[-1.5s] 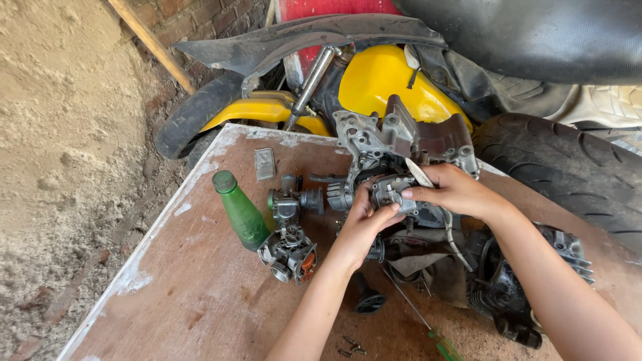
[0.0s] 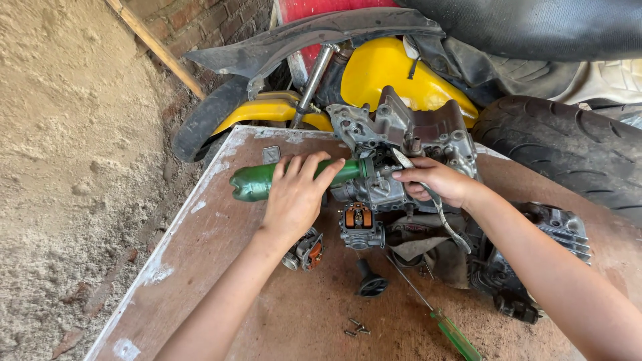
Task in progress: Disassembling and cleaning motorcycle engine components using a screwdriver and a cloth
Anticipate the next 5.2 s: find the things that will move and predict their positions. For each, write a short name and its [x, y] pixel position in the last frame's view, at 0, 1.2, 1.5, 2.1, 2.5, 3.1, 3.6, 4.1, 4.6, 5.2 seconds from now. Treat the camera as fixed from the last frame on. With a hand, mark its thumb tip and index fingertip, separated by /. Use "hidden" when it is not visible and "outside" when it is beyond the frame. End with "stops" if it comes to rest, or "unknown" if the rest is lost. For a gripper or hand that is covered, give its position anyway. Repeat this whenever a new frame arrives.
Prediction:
green plastic bottle: [293, 178] [295, 167] [297, 170] [243, 178] [243, 201] stops
metal carburetor float bowl: [386, 189] [389, 184] [390, 184] [398, 173] [429, 163] [430, 179] [419, 190] [398, 177] [391, 173] [390, 170]
dirty white toothbrush: [434, 199] [436, 195] [438, 193] [452, 184] [482, 184] [455, 223] [449, 247] [503, 120] [461, 139] [456, 141]
left hand: [317, 182]/[340, 160] [322, 170]/[347, 156] [321, 176]/[345, 153] [266, 184]/[232, 165] [266, 201]/[224, 189] [411, 227]/[409, 210] [402, 202]/[409, 207] [378, 172]/[382, 179] [371, 169]/[376, 176] [367, 170]/[372, 177]
right hand: [398, 174]/[407, 179] [401, 171]/[405, 175] [403, 167]/[410, 173] [413, 158]/[430, 164] [443, 149]/[462, 159] [448, 181]/[441, 188] [439, 203]/[428, 212] [500, 105]/[496, 108] [471, 119]/[490, 115] [467, 120]/[484, 120]

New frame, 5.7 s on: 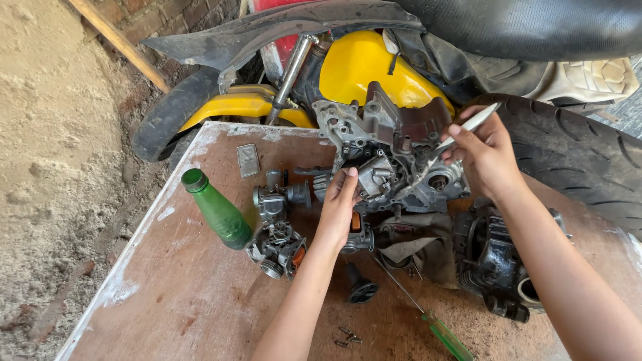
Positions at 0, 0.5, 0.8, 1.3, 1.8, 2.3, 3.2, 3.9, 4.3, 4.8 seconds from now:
metal carburetor float bowl: [375, 176] [382, 195] [384, 200] [365, 182] [362, 177] [356, 171] [356, 170] [364, 170] stops
dirty white toothbrush: [444, 147] [425, 168] [427, 164] [434, 159] [445, 146] [461, 136] [454, 136] [412, 204] [427, 188] [436, 189]
left hand: [354, 173]/[360, 179] [368, 175]/[368, 175] [367, 180]/[367, 177] [342, 171]/[355, 167] [333, 174]/[351, 168] [325, 171]/[342, 164] [328, 173]/[344, 162] [338, 173]/[352, 163] stops
right hand: [453, 125]/[464, 113] [427, 165]/[433, 140] [431, 159]/[437, 136] [439, 148]/[447, 132] [458, 132]/[476, 116] [474, 124]/[494, 110] [460, 130]/[478, 118] [435, 223]/[430, 203] [444, 202]/[451, 192] [453, 200]/[460, 188]

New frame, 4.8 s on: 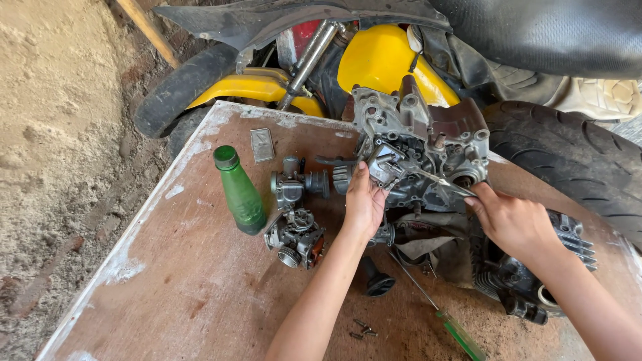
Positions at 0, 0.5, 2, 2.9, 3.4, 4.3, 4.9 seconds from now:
metal carburetor float bowl: [385, 164] [385, 166] [386, 167] [386, 165] [387, 164] [395, 168] [399, 169]
dirty white toothbrush: [456, 188] [464, 187] [460, 178] [444, 193] [443, 187] [458, 183] [454, 181]
left hand: [360, 165]/[373, 158] [359, 166]/[372, 159] [363, 168]/[375, 161] [356, 171]/[383, 167] [396, 186]/[389, 165] [402, 186]/[399, 172] [403, 185]/[399, 177]
right hand: [474, 199]/[481, 188] [487, 196]/[492, 183] [485, 188]/[490, 172] [463, 204]/[469, 192] [450, 194]/[463, 190] [473, 197]/[458, 171] [467, 194]/[459, 170]

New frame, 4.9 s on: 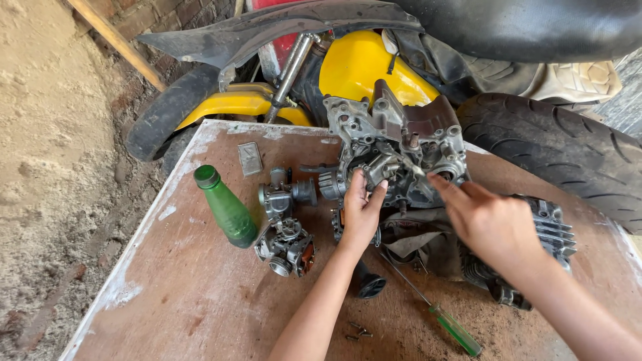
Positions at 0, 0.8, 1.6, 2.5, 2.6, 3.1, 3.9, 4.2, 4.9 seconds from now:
dirty white toothbrush: [433, 178] [429, 180] [429, 172] [433, 181] [426, 176] [423, 175] [417, 176] [421, 172] [451, 190]
left hand: [386, 186]/[381, 179] [370, 184]/[370, 168] [375, 185]/[370, 168] [373, 187]/[376, 170] [373, 188]/[376, 169] [376, 188]/[379, 173] [374, 187]/[375, 172] stops
right hand: [447, 190]/[436, 168] [451, 197]/[433, 174] [441, 179]/[423, 166] [453, 186]/[432, 171] [442, 182]/[424, 165] [441, 180]/[421, 162] [442, 183]/[417, 160] [440, 177]/[428, 157] [483, 203]/[466, 178]

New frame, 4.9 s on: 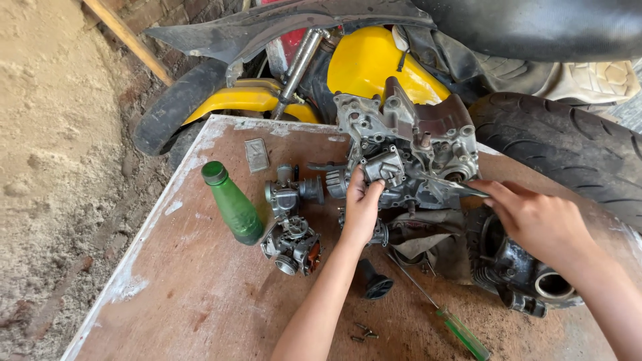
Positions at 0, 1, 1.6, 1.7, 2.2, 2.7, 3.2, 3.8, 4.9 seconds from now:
dirty white toothbrush: [461, 189] [434, 180] [447, 179] [436, 177] [471, 186] [445, 169] [434, 184] [450, 177] [432, 187]
right hand: [495, 203]/[477, 177] [448, 190]/[429, 168] [463, 191]/[454, 172] [448, 187]/[447, 171] [485, 198]/[486, 181] [453, 174]/[459, 164] [442, 187]/[450, 177] [456, 184]/[464, 167] [442, 193]/[451, 181]

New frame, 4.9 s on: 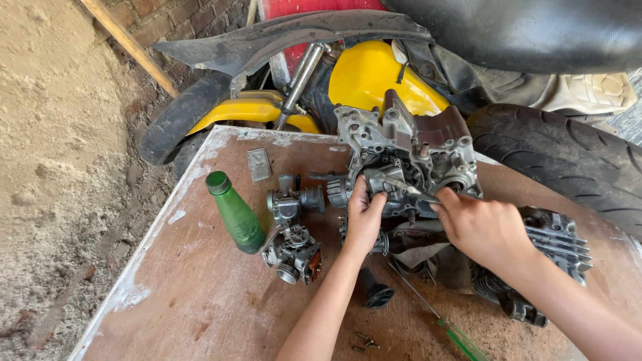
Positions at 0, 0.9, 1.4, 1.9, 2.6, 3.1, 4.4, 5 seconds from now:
metal carburetor float bowl: [385, 182] [378, 178] [372, 179] [367, 177] [404, 191] [388, 210] [380, 207] [379, 206]
dirty white toothbrush: [431, 199] [452, 200] [437, 224] [423, 214] [429, 186] [411, 206] [420, 225] [428, 223]
left hand: [382, 197]/[386, 181] [374, 194]/[375, 174] [370, 189]/[364, 176] [352, 176]/[353, 172] [381, 181]/[396, 183] [355, 168]/[403, 173] [361, 176]/[393, 185] [360, 175]/[392, 185]
right hand: [442, 204]/[450, 192] [463, 208]/[470, 198] [452, 237]/[454, 224] [441, 234]/[438, 220] [397, 221]/[421, 173] [398, 239]/[401, 187] [442, 249]/[425, 209] [454, 250]/[432, 210]

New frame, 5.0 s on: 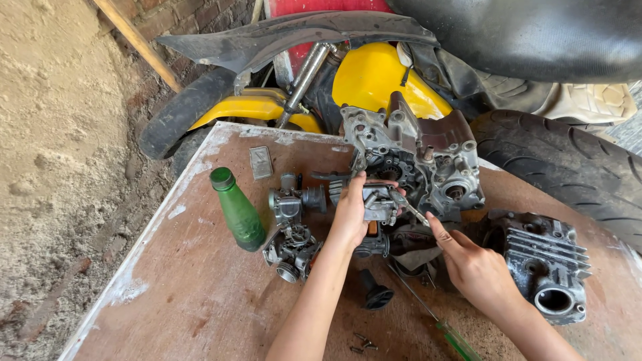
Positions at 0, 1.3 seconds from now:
dirty white toothbrush: [427, 224] [419, 237]
right hand: [452, 251]/[433, 210] [424, 265]/[422, 227]

